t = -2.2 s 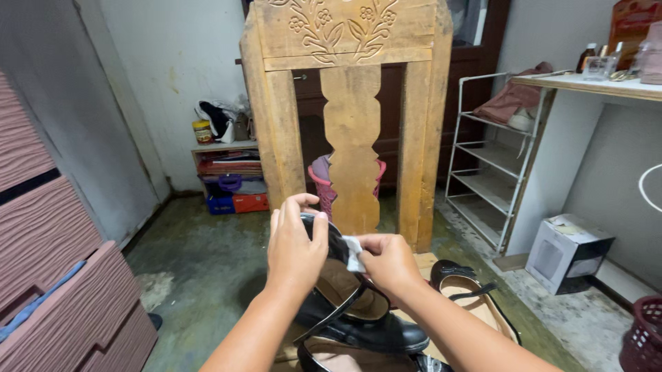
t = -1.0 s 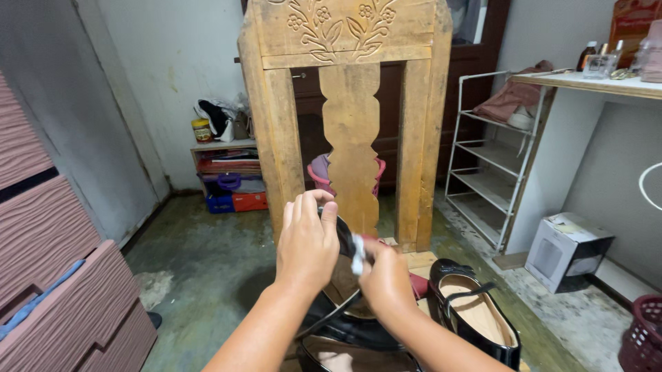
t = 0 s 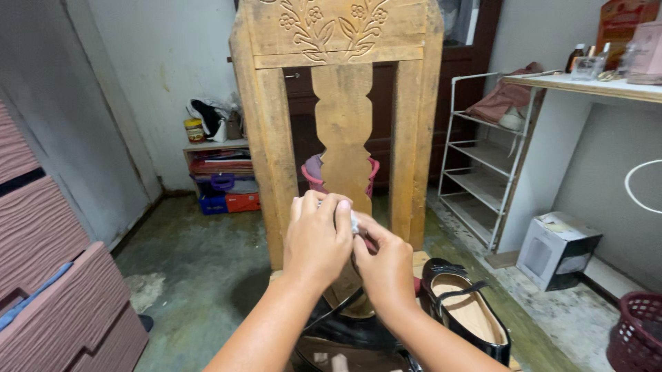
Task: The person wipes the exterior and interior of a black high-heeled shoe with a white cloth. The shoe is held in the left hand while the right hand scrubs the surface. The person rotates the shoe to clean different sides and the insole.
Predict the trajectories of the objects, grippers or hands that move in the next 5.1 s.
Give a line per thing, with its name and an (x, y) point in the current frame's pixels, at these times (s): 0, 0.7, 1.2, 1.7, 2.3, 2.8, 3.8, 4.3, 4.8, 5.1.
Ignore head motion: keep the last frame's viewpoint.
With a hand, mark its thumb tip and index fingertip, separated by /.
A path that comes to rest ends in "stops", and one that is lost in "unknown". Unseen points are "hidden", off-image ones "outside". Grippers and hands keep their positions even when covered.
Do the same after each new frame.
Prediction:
small white cloth: (354, 222) (367, 233) (368, 252) (369, 256) (368, 253) (366, 249) (367, 243) (369, 248) (370, 263) (371, 220)
left hand: (347, 206)/(347, 206) (355, 207)/(353, 197) (353, 208)/(353, 193) (351, 209)/(351, 192) (350, 209)/(350, 194) (350, 208)/(351, 193) (352, 204)/(353, 193) (354, 203)/(353, 193) stops
right hand: (355, 235)/(354, 214) (365, 240)/(363, 221) (366, 248)/(363, 231) (366, 251)/(361, 242) (369, 254)/(363, 253) (363, 248)/(360, 246) (368, 241)/(364, 229) (367, 243)/(367, 234) (372, 260)/(372, 246) (370, 237)/(368, 223)

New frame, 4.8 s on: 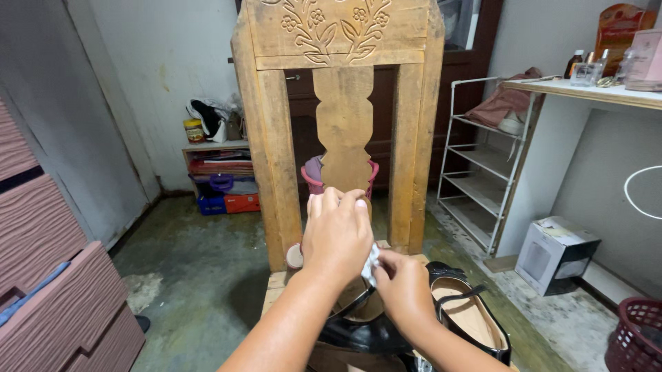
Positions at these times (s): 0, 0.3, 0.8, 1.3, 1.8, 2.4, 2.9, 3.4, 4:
small white cloth: (371, 265) (373, 221) (368, 215) (365, 224) (371, 229) (363, 214) (362, 208) (369, 210) (375, 221)
left hand: (360, 203)/(359, 194) (361, 203)/(361, 195) (358, 204)/(359, 197) (349, 206)/(351, 198) (354, 204)/(358, 199) (341, 187)/(353, 186) (346, 189)/(357, 184) (351, 189)/(361, 185) (355, 189)/(366, 187)
right hand: (373, 261)/(373, 247) (372, 238)/(369, 225) (372, 232)/(368, 214) (372, 241)/(362, 223) (373, 240)/(363, 226) (371, 234)/(363, 212) (369, 225)/(362, 200) (372, 223)/(368, 202) (378, 230)/(379, 219)

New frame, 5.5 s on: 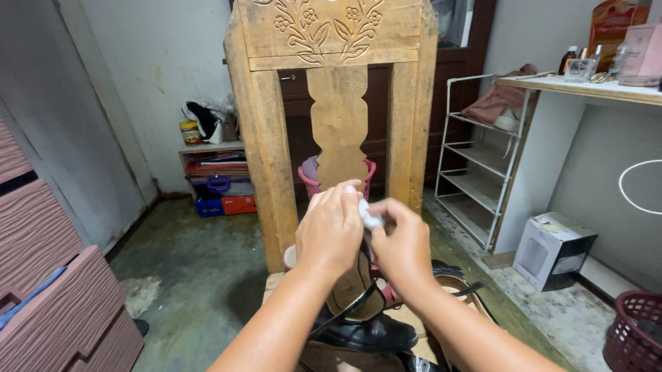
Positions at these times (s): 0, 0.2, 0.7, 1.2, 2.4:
small white cloth: (369, 216) (372, 225) (373, 221) (376, 234) (378, 264)
right hand: (376, 227)/(372, 221) (375, 232)/(371, 224) (375, 231)/(373, 220) (376, 240)/(374, 231) (376, 259)/(370, 249)

